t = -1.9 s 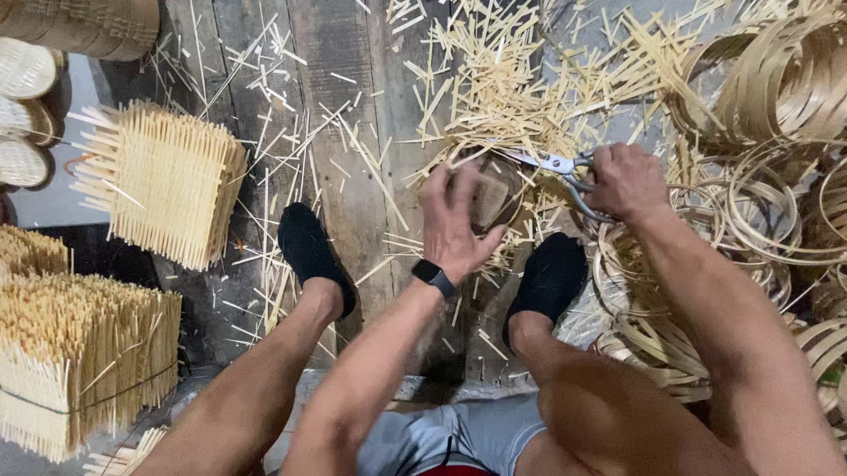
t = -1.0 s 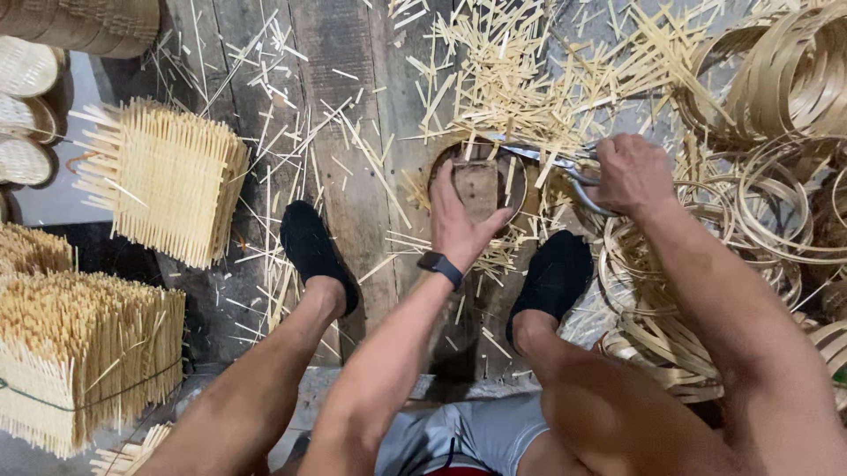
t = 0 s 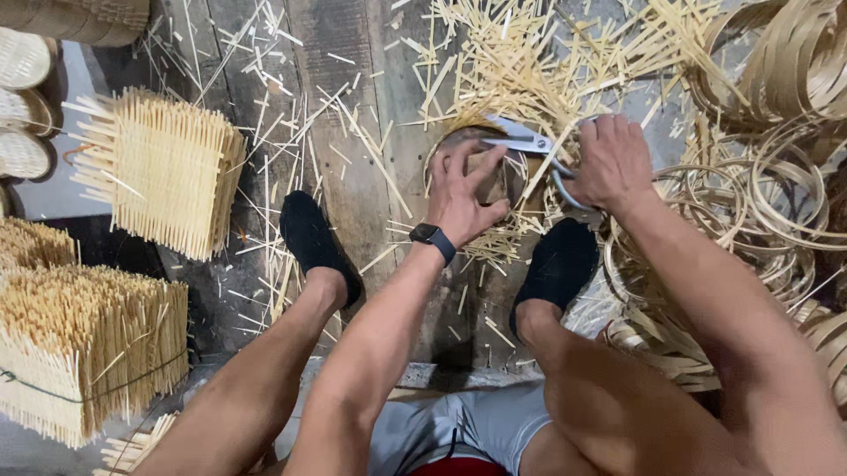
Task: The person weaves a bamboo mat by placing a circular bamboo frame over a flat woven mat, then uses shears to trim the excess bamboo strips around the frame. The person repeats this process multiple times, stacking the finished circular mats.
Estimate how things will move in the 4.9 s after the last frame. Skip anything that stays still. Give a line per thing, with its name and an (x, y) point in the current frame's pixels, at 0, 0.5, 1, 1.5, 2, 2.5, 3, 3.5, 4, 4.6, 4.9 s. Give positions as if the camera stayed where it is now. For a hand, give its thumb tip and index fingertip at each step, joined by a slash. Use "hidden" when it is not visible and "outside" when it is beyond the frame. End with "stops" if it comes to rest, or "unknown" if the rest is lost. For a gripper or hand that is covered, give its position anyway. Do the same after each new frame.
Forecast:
large metal shears: (545, 145) (556, 139) (579, 134) (677, 60) stops
round wooden mold with block handle: (479, 169) (482, 170) (481, 171) (499, 180) (499, 180) (499, 184) (506, 158) (541, 132) (566, 167) (557, 177) (491, 152)
round woven bamboo tray: (476, 169) (480, 169) (482, 169) (501, 173) (503, 174) (502, 184) (510, 164) (528, 120) (441, 139) outside outside
left hand: (506, 207)/(508, 148) (496, 205)/(477, 134) (483, 222)/(501, 150) (486, 133)/(483, 127) (463, 129)/(450, 118) (453, 187)/(448, 182) (478, 184)/(482, 188) (505, 121)/(507, 106) (388, 140)/(403, 137) (447, 123)/(450, 130) (444, 137)/(445, 128)
right hand: (563, 174)/(594, 138) (576, 164)/(604, 149) (599, 157)/(618, 157) (551, 163)/(557, 148) (537, 175)/(560, 164) (544, 185)/(549, 191) (538, 193)/(538, 197) (531, 151)/(533, 136) (589, 170)/(589, 170) (581, 174)/(568, 160) (538, 148)/(521, 154)

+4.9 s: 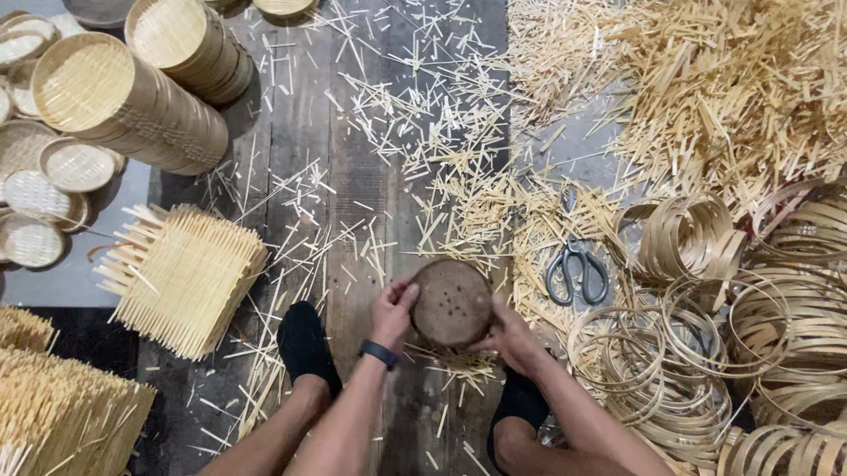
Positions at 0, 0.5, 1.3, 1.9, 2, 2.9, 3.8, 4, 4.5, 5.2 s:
woven bamboo mat: (181, 282) (177, 279) (421, 288) (442, 298) (444, 297) (451, 292) stops
thin bamboo hoop: hidden hidden hidden hidden hidden hidden (536, 434) (531, 419) (463, 275) (469, 295)
left hand: (414, 290)/(413, 284) (230, 301)/(218, 294) (408, 343)/(429, 325) (404, 309)/(397, 303) (404, 311)/(397, 304) (388, 260)/(348, 238) (456, 272)/(468, 341) (438, 269)/(457, 332) (375, 235)/(402, 249) (409, 236)/(410, 260)
right hand: (489, 302)/(476, 307) (496, 328)/(488, 335) (508, 303)/(488, 314) (481, 305)/(485, 295) (480, 304)/(484, 295) (829, 295)/(830, 296) (486, 350)/(501, 351) (478, 341)/(483, 337) (569, 231)/(528, 249) (528, 237)/(527, 270)

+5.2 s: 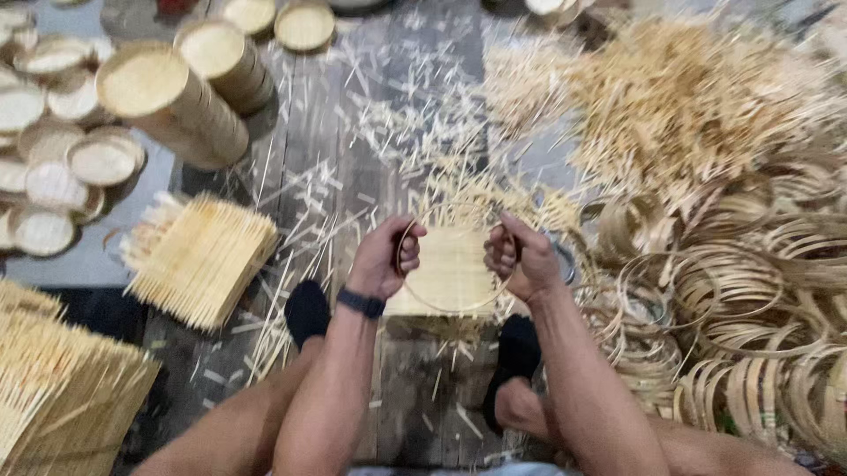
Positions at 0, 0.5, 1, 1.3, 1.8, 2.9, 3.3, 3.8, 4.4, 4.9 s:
large metal shears: (561, 257) (561, 257) (561, 257) (561, 257) (561, 257) (561, 257) (561, 257) (561, 257) (538, 272) (543, 281)
round wooden mold with block handle: hidden hidden hidden hidden hidden hidden hidden (439, 248) (428, 285) (438, 282)
woven bamboo mat: (447, 270) (447, 270) (447, 270) (447, 270) (447, 270) (444, 267) (436, 285) (455, 247) (441, 273) (449, 271)
thin bamboo hoop: (457, 264) (440, 264) (438, 278) (437, 274) (435, 278) (441, 284) (439, 294) hidden hidden hidden
left hand: (407, 216)/(407, 235) (388, 228)/(395, 234) (398, 277)/(393, 267) (397, 273)/(392, 266) (397, 278)/(390, 268) (430, 244)/(434, 248) (433, 250)/(429, 259) (428, 270)/(429, 265) (448, 297)/(405, 259) (443, 306)/(425, 258)
right hand: (505, 215)/(505, 242) (485, 248)/(484, 240) (474, 269)/(478, 263) (472, 270)/(478, 265) (471, 272)/(476, 265) (428, 312)/(425, 287) (446, 251)/(450, 266) (569, 254)/(578, 260) (532, 293)/(540, 289) (514, 300)/(511, 312)

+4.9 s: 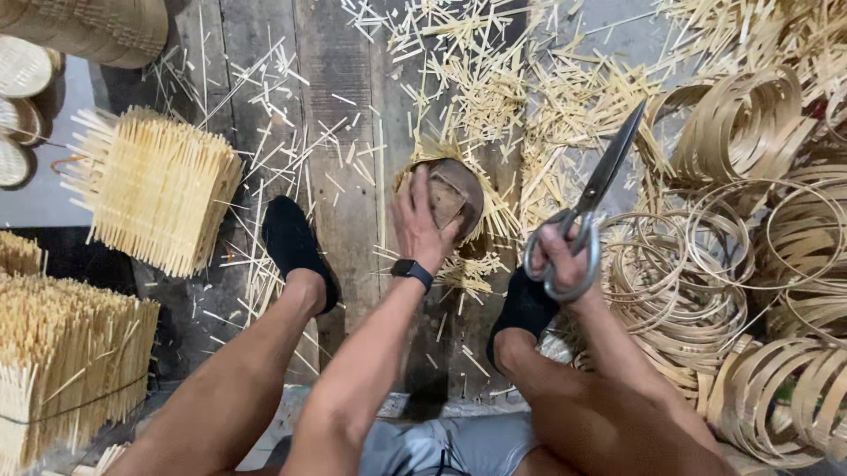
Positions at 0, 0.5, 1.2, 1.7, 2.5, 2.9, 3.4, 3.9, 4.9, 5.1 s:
large metal shears: (585, 209) (539, 215) (537, 196) (536, 193) (532, 194) (531, 193) (522, 190) (520, 186) (529, 187) (552, 170)
round wooden mold with block handle: (446, 198) (445, 197) (462, 210) (453, 202) (455, 209) (456, 210) (449, 206) (457, 208) stops
woven bamboo mat: (451, 198) (447, 198) (462, 212) (452, 204) (455, 208) (456, 209) (449, 205) (458, 207) stops
left hand: (455, 224)/(426, 170) (454, 225)/(429, 170) (444, 229)/(464, 180) (473, 230)/(431, 172) (472, 236)/(444, 180) (455, 246)/(464, 188) (478, 236)/(454, 182) (472, 236)/(454, 174) (459, 246)/(485, 196) (459, 211)/(446, 155)
right hand: (541, 231)/(537, 245) (532, 233)/(563, 229) (550, 216)/(573, 207) (551, 207)/(578, 194) (546, 216)/(569, 196) (552, 212)/(571, 198) (538, 211)/(564, 195) (539, 208)/(564, 194) (548, 212)/(565, 205) (560, 190)/(576, 188)

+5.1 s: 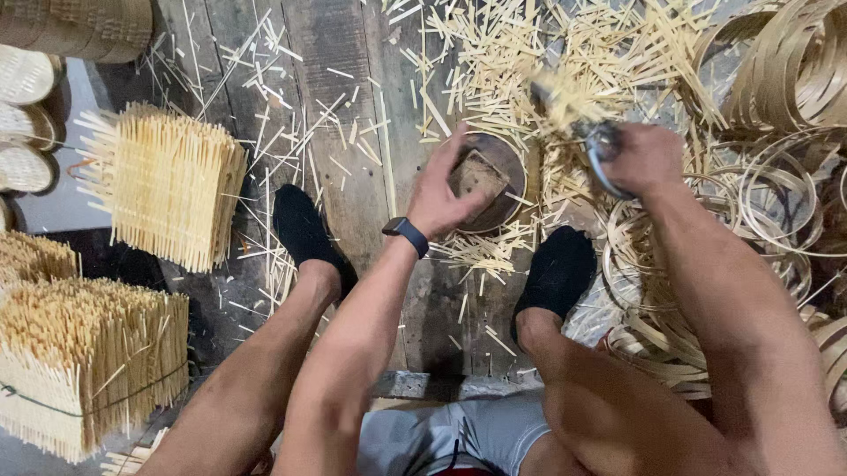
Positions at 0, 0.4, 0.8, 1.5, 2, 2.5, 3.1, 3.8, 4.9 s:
large metal shears: (585, 130) (653, 79) stops
round wooden mold with block handle: (482, 181) (487, 196) (485, 195) (488, 190) (482, 184) (501, 195) (553, 180) (444, 185) (444, 185)
woven bamboo mat: (482, 181) (487, 189) (485, 195) (488, 191) (482, 185) (489, 175) (329, 12) hidden hidden
thin bamboo hoop: (482, 181) (487, 189) (485, 195) (488, 191) (482, 185) (489, 175) (329, 12) hidden hidden
woven bamboo mat: (168, 186) (168, 186) (168, 186) (168, 186) (168, 186) (168, 186) (168, 186) (168, 186) (236, 134)
small stack of woven bamboo mats: hidden hidden hidden hidden hidden hidden hidden (181, 179) (246, 135)
left hand: (479, 185)/(461, 124) (484, 149)/(480, 140) (472, 146)/(464, 137) (444, 199)/(446, 192) (454, 215)/(454, 206) (457, 168)/(461, 156) (370, 132)/(372, 126) (302, 155)/(280, 143) (284, 168)/(276, 154)
right hand: (596, 150)/(616, 145) (535, 182)/(536, 171) (523, 175)/(536, 173) (531, 209)/(532, 208) (526, 205)/(525, 218) (508, 210)/(520, 183) (594, 193)/(566, 171) (506, 199)/(502, 204) (531, 204)/(520, 211)

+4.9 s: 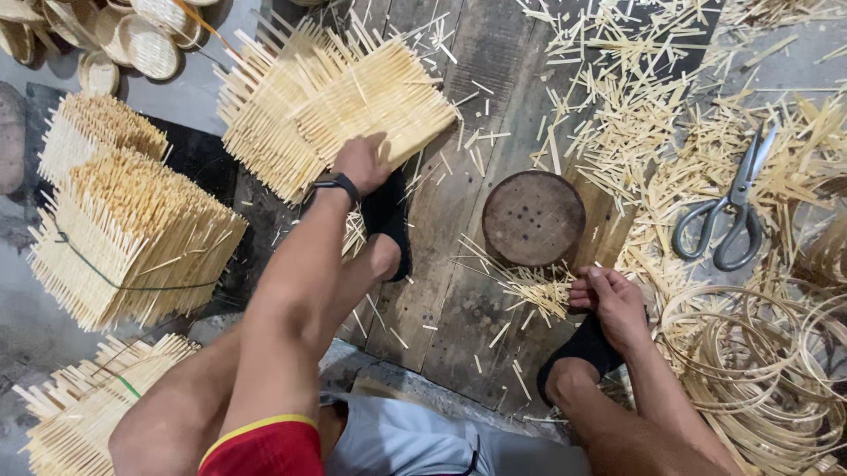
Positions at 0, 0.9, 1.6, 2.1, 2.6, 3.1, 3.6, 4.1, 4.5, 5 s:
woven bamboo mat: (373, 106) (377, 111) (548, 232) (545, 224) (563, 230) stops
small stack of woven bamboo mats: (369, 111) (372, 115) (393, 122) stops
thin bamboo hoop: hidden hidden hidden hidden hidden hidden outside outside (681, 390) (616, 302)
left hand: (387, 151)/(385, 138) (396, 168)/(376, 134) (503, 282)/(534, 271) (488, 215)/(482, 204) (464, 190)/(437, 165) (468, 169)/(442, 146) (822, 263)/(822, 236) outside/(750, 354) (645, 236)/(665, 287) (600, 204)/(574, 235)
right hand: (595, 269)/(580, 271) (596, 271)/(578, 275) (587, 251)/(590, 239) (584, 245)/(588, 235) outside outside outside (807, 399)/(831, 398) (679, 337)/(698, 292) (738, 269)/(715, 310)

